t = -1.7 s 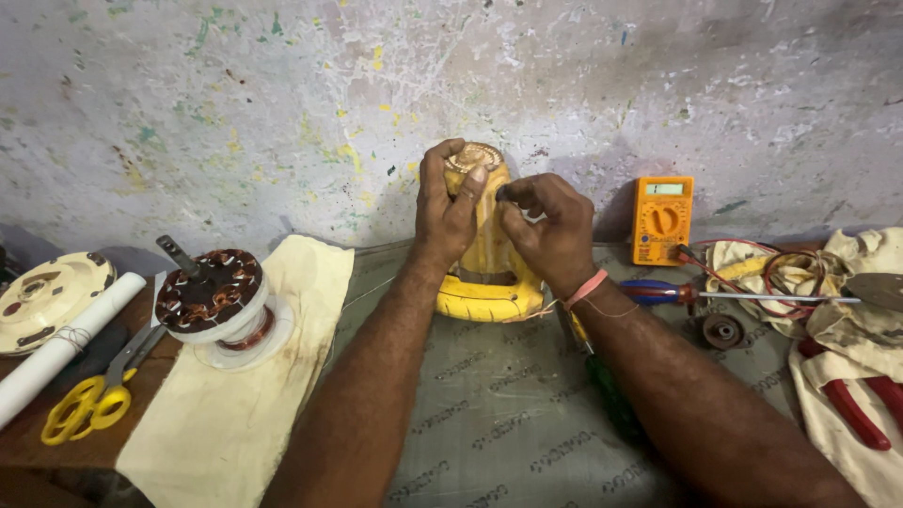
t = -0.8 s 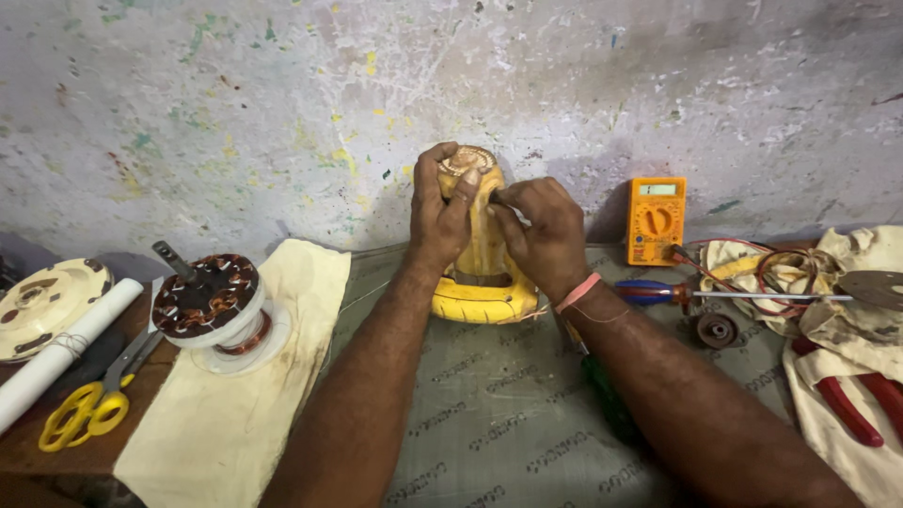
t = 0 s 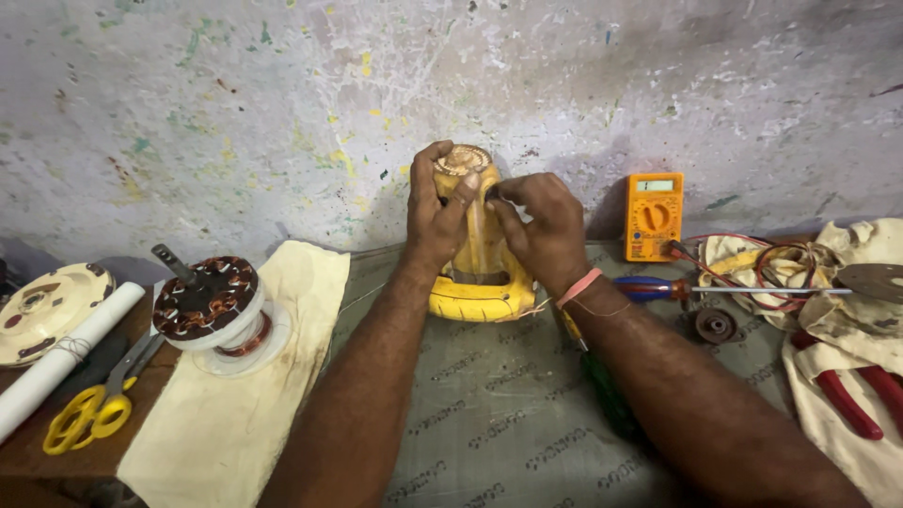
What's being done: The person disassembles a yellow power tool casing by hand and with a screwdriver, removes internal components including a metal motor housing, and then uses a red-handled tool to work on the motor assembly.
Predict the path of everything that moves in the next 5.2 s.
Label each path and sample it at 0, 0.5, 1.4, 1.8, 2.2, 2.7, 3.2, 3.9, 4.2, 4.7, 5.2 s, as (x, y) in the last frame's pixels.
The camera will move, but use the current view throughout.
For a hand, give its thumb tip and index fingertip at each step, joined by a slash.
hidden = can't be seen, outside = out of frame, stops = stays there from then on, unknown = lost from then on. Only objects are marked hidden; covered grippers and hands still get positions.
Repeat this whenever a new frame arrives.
small black brush cap: (492, 195) (493, 195) (492, 194) (492, 194) (491, 195) (490, 195) (490, 196) (488, 195) (491, 193) (492, 195) (478, 239)

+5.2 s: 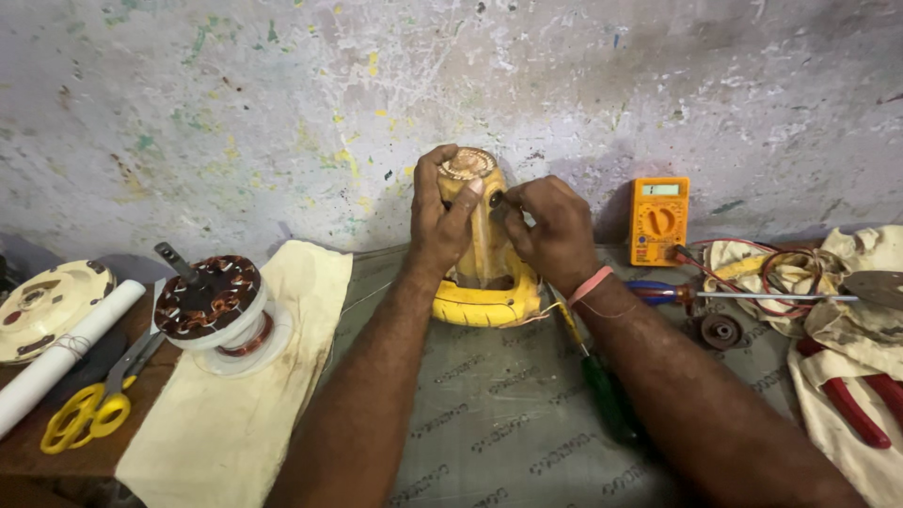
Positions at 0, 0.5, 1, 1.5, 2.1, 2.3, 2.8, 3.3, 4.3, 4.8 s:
small black brush cap: (483, 244) (470, 284) (458, 323) (480, 287) (510, 240) (521, 223) (519, 205) (516, 186) (507, 191) (506, 190)
left hand: (475, 185)/(454, 152) (476, 184)/(450, 145) (449, 262)/(427, 226) (469, 317)/(456, 302) (503, 222)/(512, 203) (516, 217)/(512, 214) (490, 175)/(490, 146) (489, 183)/(487, 150) stops
right hand: (507, 208)/(510, 200) (514, 199)/(516, 204) (512, 234)/(515, 233) (505, 258)/(509, 243) (515, 231)/(523, 213) (517, 237)/(523, 214) (522, 223)/(522, 213) (513, 196)/(520, 178) (509, 196)/(517, 190) (507, 197)/(516, 190)

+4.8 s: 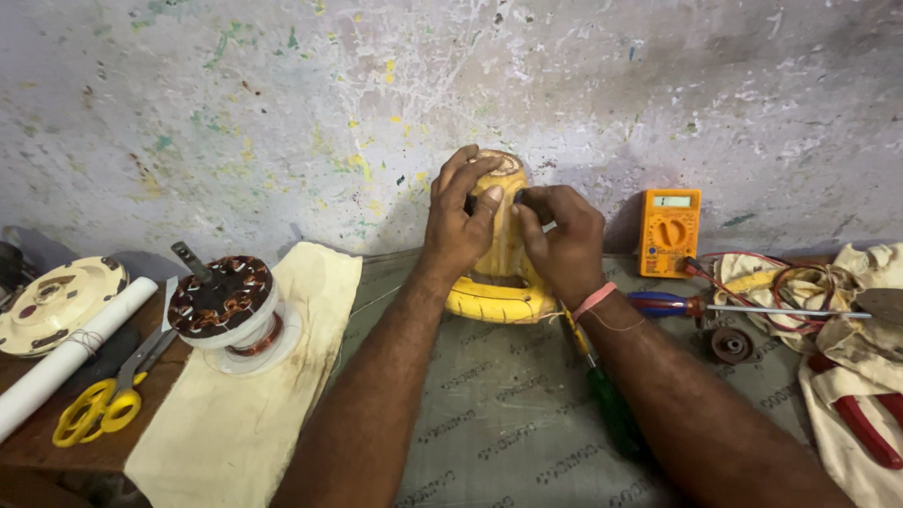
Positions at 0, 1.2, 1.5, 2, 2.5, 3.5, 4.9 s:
left hand: (496, 192)/(495, 161) (495, 193)/(493, 163) (495, 194)/(493, 163) (495, 194)/(493, 162) (495, 194)/(492, 163) (494, 194)/(491, 163) (514, 225)/(493, 167)
right hand: (519, 206)/(528, 199) (519, 202)/(523, 198) (518, 203)/(529, 196) (515, 205)/(521, 199) (519, 199)/(527, 201) (520, 204)/(522, 199) (555, 252)/(578, 246)

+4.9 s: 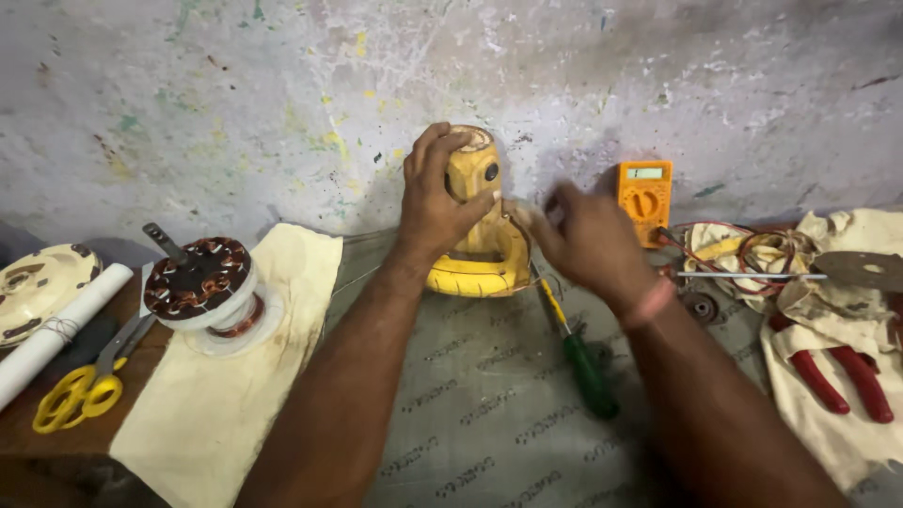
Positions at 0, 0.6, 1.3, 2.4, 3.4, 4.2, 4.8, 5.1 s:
long green-handled screwdriver: (566, 330) (620, 295) (669, 304) (689, 251) (688, 256) (683, 266) (685, 263) (682, 271)
left hand: (489, 196)/(467, 138) (493, 187)/(463, 137) (506, 184)/(459, 127) stops
right hand: (529, 220)/(551, 214) (641, 315)/(635, 271) (726, 376)/(712, 318) (770, 300)/(788, 284) (771, 294)/(762, 267) (752, 280)/(755, 306) (769, 305)/(787, 324) (739, 340)/(780, 310)

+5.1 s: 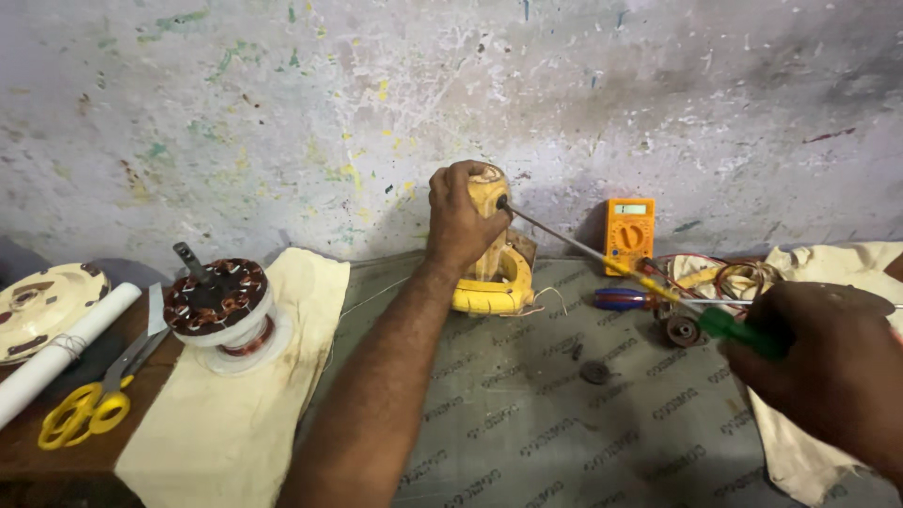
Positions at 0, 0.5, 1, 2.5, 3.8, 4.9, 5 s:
long green-handled screwdriver: (669, 295) (670, 289) (669, 292) (674, 276) (665, 294) (642, 311) (617, 317)
right hand: (721, 356)/(754, 329) (731, 339)/(743, 334) (725, 314)/(744, 343) (733, 321)/(749, 300) (716, 360)/(747, 345) (673, 357)/(659, 331) (654, 368)/(640, 331)

